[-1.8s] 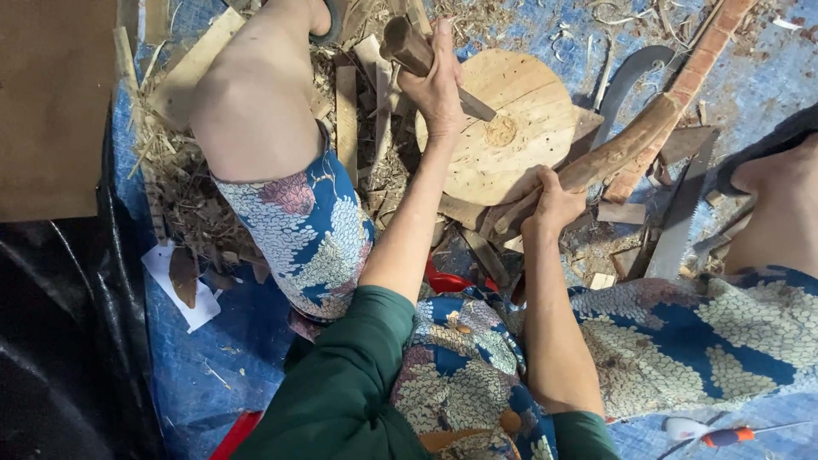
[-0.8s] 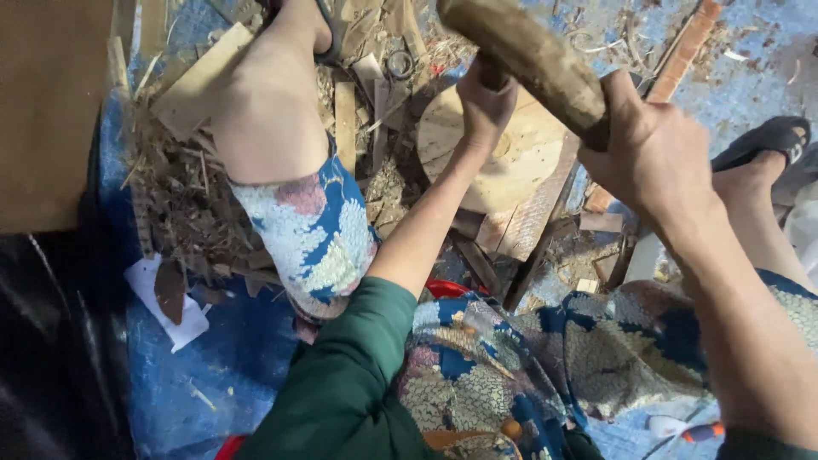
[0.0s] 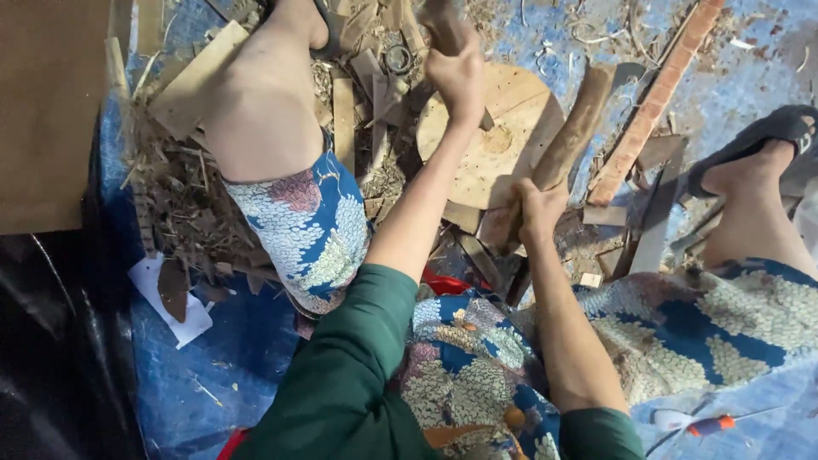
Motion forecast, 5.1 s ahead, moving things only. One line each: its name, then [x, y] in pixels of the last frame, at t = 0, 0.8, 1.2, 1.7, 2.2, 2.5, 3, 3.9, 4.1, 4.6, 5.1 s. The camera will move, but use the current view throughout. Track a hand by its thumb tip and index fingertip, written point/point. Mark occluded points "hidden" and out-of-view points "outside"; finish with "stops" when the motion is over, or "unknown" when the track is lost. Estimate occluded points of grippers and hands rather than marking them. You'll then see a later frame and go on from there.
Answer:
wooden-handled chisel: [460, 61] [492, 54] [499, 60] [504, 58] [507, 63] [518, 60] [521, 57] [490, 49] [466, 53] [466, 65] [468, 63]
wooden club mallet: [562, 153] [560, 158] [560, 157] [560, 155] [635, 95] [594, 59] [632, 89] [569, 171] stops
left hand: [470, 30]/[470, 41] [524, 23]/[508, 45] [538, 37]/[530, 48] [541, 37]/[537, 48] [540, 53]/[533, 48] [541, 55]/[528, 61] [548, 47]/[541, 51] [515, 1]/[512, 20] [484, 13]/[482, 34] [479, 28]/[480, 47] [487, 24]/[486, 61]
right hand: [525, 182]/[540, 170] [522, 183]/[533, 177] [521, 183]/[532, 180] [521, 181]/[537, 175] [584, 132]/[623, 102] [628, 121]/[650, 76] [585, 135]/[616, 98] [534, 183]/[549, 186] [534, 180]/[549, 182] stops

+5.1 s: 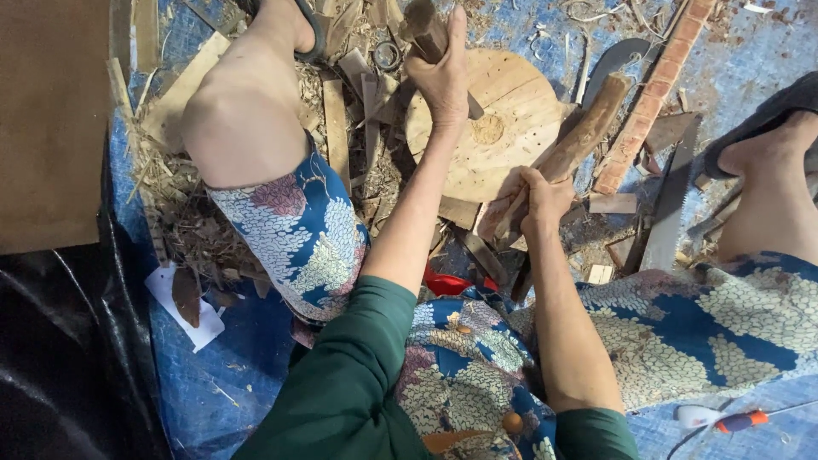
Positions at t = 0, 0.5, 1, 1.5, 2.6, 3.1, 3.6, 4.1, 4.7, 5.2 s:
wooden-handled chisel: [442, 59] [442, 58] [458, 56] [484, 52] [486, 50] [468, 46] [428, 64] [457, 55] [470, 54] [475, 54]
wooden club mallet: [565, 155] [566, 155] [566, 158] [660, 54] [558, 41] [575, 139] stops
left hand: [457, 16]/[461, 54] [461, 20]/[466, 51] [480, 26]/[478, 39] [514, 35]/[507, 30] [510, 44]/[505, 48] outside/[480, 10] [427, 17]/[422, 35] [477, 5]/[480, 46] [496, 18]/[492, 47] [505, 19]/[500, 47]
right hand: [529, 170]/[546, 169] [530, 169]/[547, 170] [531, 171]/[548, 172] [602, 64]/outside [596, 98]/[615, 59] [535, 169]/[564, 162] [529, 169]/[557, 165] stops

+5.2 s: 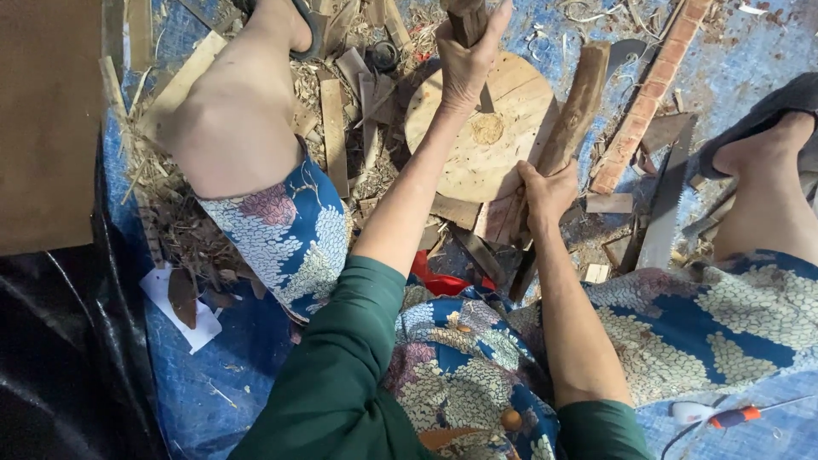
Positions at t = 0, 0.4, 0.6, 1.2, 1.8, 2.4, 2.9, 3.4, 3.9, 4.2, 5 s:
wooden-handled chisel: [474, 49] [483, 50] [499, 48] [511, 42] [510, 50] [463, 47] [426, 55] [411, 76] [479, 76] [496, 80] [422, 59]
wooden club mallet: [567, 132] [569, 131] [645, 68] [598, 46] [617, 48] [577, 146] [567, 152] [571, 154] [595, 158] [592, 160] [601, 165]
round wooden disc: [482, 126] [482, 126] [482, 126] [482, 126] [482, 126] [482, 126] [482, 126] [483, 127] [549, 73] [555, 79] [496, 115]
left hand: [504, 14]/[499, 42] [520, 24]/[516, 38] [531, 31]/[529, 39] [535, 42]/[526, 43] [529, 42]/[520, 48] outside/[469, 11] [428, 2]/[426, 6] [432, 91]/[421, 85] [522, 74]/[513, 55] [550, 90]/[519, 72] [448, 68]/[435, 68]
right hand: [525, 164]/[551, 161] [526, 162]/[553, 157] [597, 96]/[652, 43] [651, 82]/[658, 57] [595, 75]/[615, 71] [532, 169]/[552, 158] [536, 164]/[550, 159] [538, 161]/[550, 161] [559, 159]/[566, 160] [556, 160]/[563, 162] [568, 160]/[564, 164]

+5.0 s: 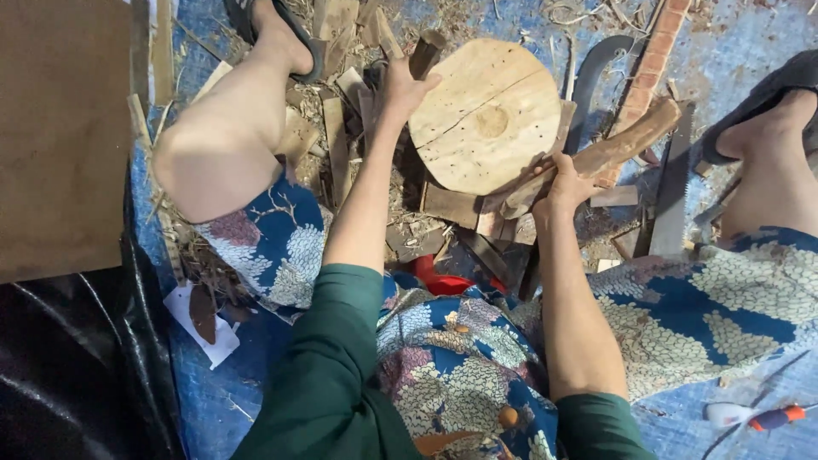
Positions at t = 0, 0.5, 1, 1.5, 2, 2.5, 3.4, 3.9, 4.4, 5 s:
wooden-handled chisel: [412, 72] [413, 56] [415, 53] [415, 62] [414, 65] [421, 62] [413, 64] [413, 64] [437, 49] [466, 54]
wooden club mallet: [593, 158] [577, 152] [571, 150] [568, 154] [568, 154] [569, 153] [567, 152] [566, 151] [572, 61] outside
left hand: [437, 78]/[424, 78] [432, 37]/[425, 48] [428, 13]/[431, 37] [420, 24]/[426, 41] [418, 28]/[426, 43] [435, 27]/[438, 48] [422, 28]/[429, 48] [422, 28]/[428, 46] [455, 23]/[457, 38] [489, 40]/[475, 31]
right hand: [560, 156]/[556, 160] [546, 151]/[552, 156] [537, 152]/[549, 155] [538, 154]/[551, 158] [538, 153]/[550, 157] [538, 155]/[544, 157] [537, 154]/[543, 157] [538, 153]/[544, 156] [545, 132]/[576, 86] [571, 17]/outside

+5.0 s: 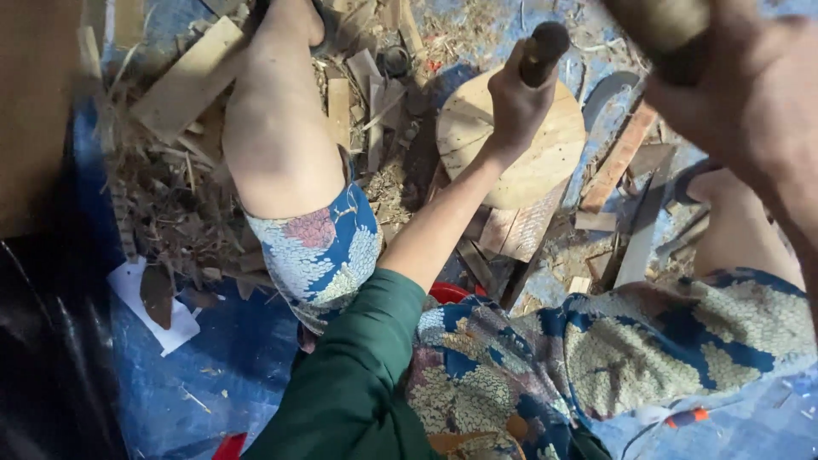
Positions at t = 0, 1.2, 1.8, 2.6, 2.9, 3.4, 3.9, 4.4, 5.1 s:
wooden-handled chisel: [533, 72] [528, 69] [467, 64] [479, 61] [498, 65] [502, 62] [495, 62] [494, 62] [505, 64]
wooden club mallet: [671, 36] [637, 143] [602, 170] stops
left hand: [560, 62]/[551, 50] [554, 55]/[547, 52] [471, 22]/[463, 23] [495, 19]/[490, 36] [521, 22]/[515, 53] [524, 22]/[520, 46] [514, 24]/[513, 47] [513, 23]/[512, 49] [531, 30]/[526, 42]
right hand: [672, 66]/[695, 9] [584, 171]/[622, 156] [557, 185]/[581, 183] [551, 184]/[584, 180] [552, 183]/[581, 182] stops

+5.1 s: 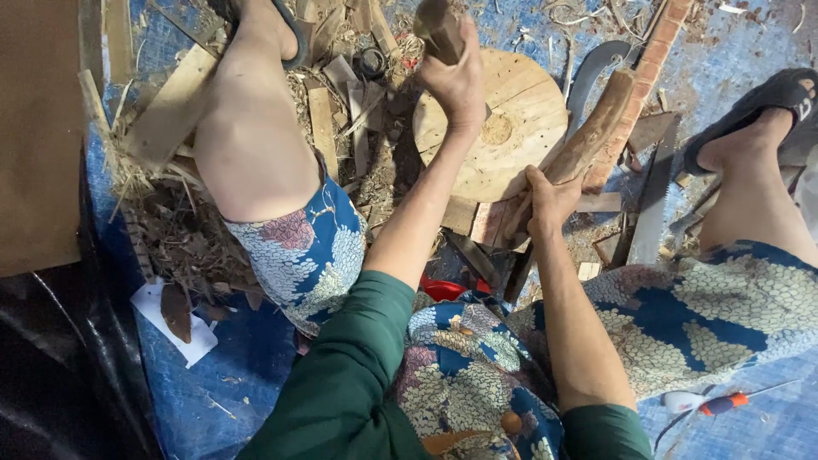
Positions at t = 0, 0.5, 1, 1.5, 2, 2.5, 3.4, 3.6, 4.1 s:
wooden-handled chisel: [452, 59] [453, 59] [450, 60] [466, 58] [471, 57] [486, 59] [434, 78] [427, 95] [438, 73]
wooden club mallet: [578, 151] [577, 151] [576, 152] [584, 133] [543, 38] [631, 19] [586, 153] stops
left hand: [471, 23]/[470, 35] [470, 24]/[473, 47] [467, 25]/[469, 45] [489, 34]/[485, 41] [499, 41]/[491, 51] [510, 49]/[490, 25] [429, 44]/[422, 45] [413, 61]/[405, 61] [447, 33]/[450, 44]
right hand: [533, 170]/[560, 168] [532, 170]/[560, 165] [530, 172]/[560, 167] [540, 174]/[570, 148] [596, 76]/[609, 42] [588, 37]/outside [547, 176]/[568, 176] [547, 177]/[570, 172] [544, 179]/[565, 179]

